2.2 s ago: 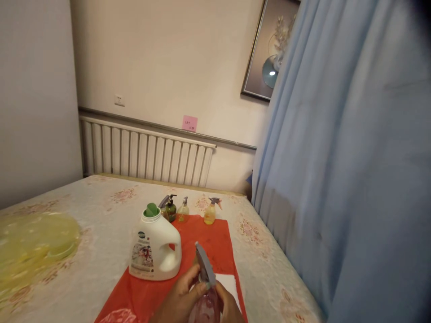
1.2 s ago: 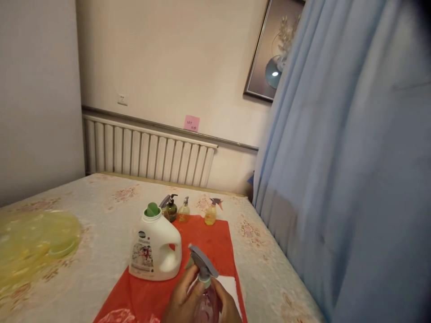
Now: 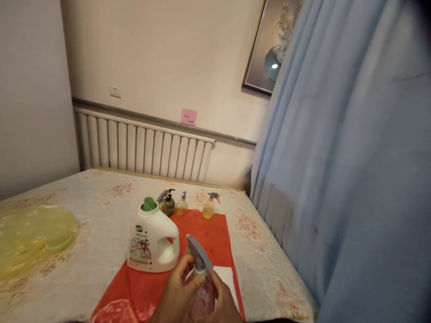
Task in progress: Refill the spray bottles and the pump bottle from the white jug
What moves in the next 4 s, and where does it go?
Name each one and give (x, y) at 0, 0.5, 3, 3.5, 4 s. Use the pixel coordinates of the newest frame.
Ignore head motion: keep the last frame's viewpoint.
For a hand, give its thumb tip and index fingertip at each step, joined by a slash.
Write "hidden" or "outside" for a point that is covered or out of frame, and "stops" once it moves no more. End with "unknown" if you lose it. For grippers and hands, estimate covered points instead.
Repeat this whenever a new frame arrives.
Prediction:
pink translucent spray bottle: (201, 297) (199, 303) (171, 203) (168, 204) (167, 203)
grey spray head with green trigger: (199, 254) (190, 236) (173, 251) (175, 253) (177, 255)
left hand: (206, 274)/(201, 266) (196, 251)/(196, 247) (150, 196)/(158, 195) (151, 199)/(158, 197) (152, 200)/(157, 198)
right hand: outside/(194, 271) outside/(195, 279) (176, 215)/(170, 195) (175, 213)/(169, 196) (174, 211)/(168, 196)

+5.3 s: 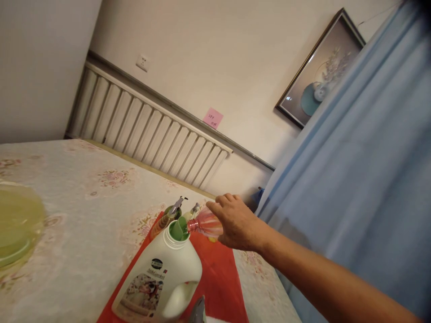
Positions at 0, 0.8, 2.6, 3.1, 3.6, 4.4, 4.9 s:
pink translucent spray bottle: (209, 223) (206, 221) (222, 247) outside outside outside outside
grey spray head with green trigger: hidden (198, 314) hidden (227, 310) (254, 301) outside outside
right hand: (221, 230)/(209, 211) (222, 225)/(205, 207) (226, 272)/(221, 228) outside/(250, 300) outside outside outside

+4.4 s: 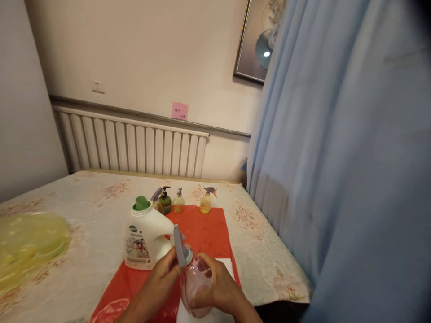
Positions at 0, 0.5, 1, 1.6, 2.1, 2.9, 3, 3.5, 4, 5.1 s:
pink translucent spray bottle: (197, 287) (192, 291) (191, 293) (189, 295) (191, 293) (191, 293) (191, 293) (190, 293) (190, 293) (202, 272)
grey spray head with green trigger: (181, 247) (178, 246) (182, 245) (186, 243) (189, 240) (180, 246) (180, 246) (181, 245) (181, 246) (201, 234)
right hand: (191, 311)/(193, 260) (185, 317)/(187, 262) (184, 317)/(191, 262) (182, 319)/(187, 266) (183, 316)/(187, 263) (183, 320)/(186, 263) (182, 321)/(185, 264) (181, 320)/(185, 262) (181, 319)/(184, 264) (200, 283)/(203, 244)

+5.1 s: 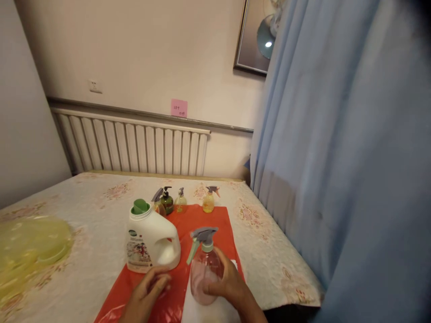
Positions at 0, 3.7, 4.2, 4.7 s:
pink translucent spray bottle: (205, 276) (174, 213) stops
grey spray head with green trigger: (204, 236) (173, 199) stops
yellow ribbed spray bottle: (208, 204) (213, 200) (218, 207) (202, 261)
grey spray head with pink trigger: (212, 189) (218, 188) (225, 189) (209, 226)
right hand: (204, 292)/(205, 248) (212, 199)/(215, 198) (215, 210)/(222, 201) (201, 276)/(201, 244)

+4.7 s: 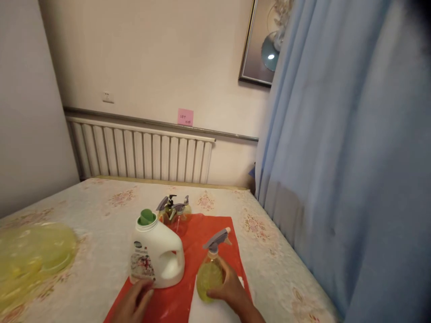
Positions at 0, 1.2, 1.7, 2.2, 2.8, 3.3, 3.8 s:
yellow ribbed spray bottle: (209, 279) outside outside outside outside outside outside
grey spray head with pink trigger: (217, 240) (189, 290) (188, 292) (190, 291) (189, 275) (185, 264) (172, 257)
left hand: (151, 290)/(153, 284) (198, 313)/(192, 302) (198, 315)/(197, 305) outside/(201, 296) (198, 294)/(199, 277) (192, 280)/(198, 277) (185, 277)/(190, 265)
right hand: (207, 295)/(208, 259) outside/(183, 310) outside/(184, 310) outside/(186, 306) outside/(189, 315) outside/(194, 314) outside/(194, 313)

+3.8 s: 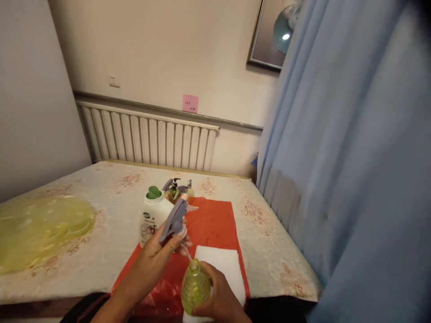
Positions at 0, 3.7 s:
yellow ribbed spray bottle: (196, 288) (169, 188)
right hand: (192, 319)/(193, 269) (177, 190)/(172, 179)

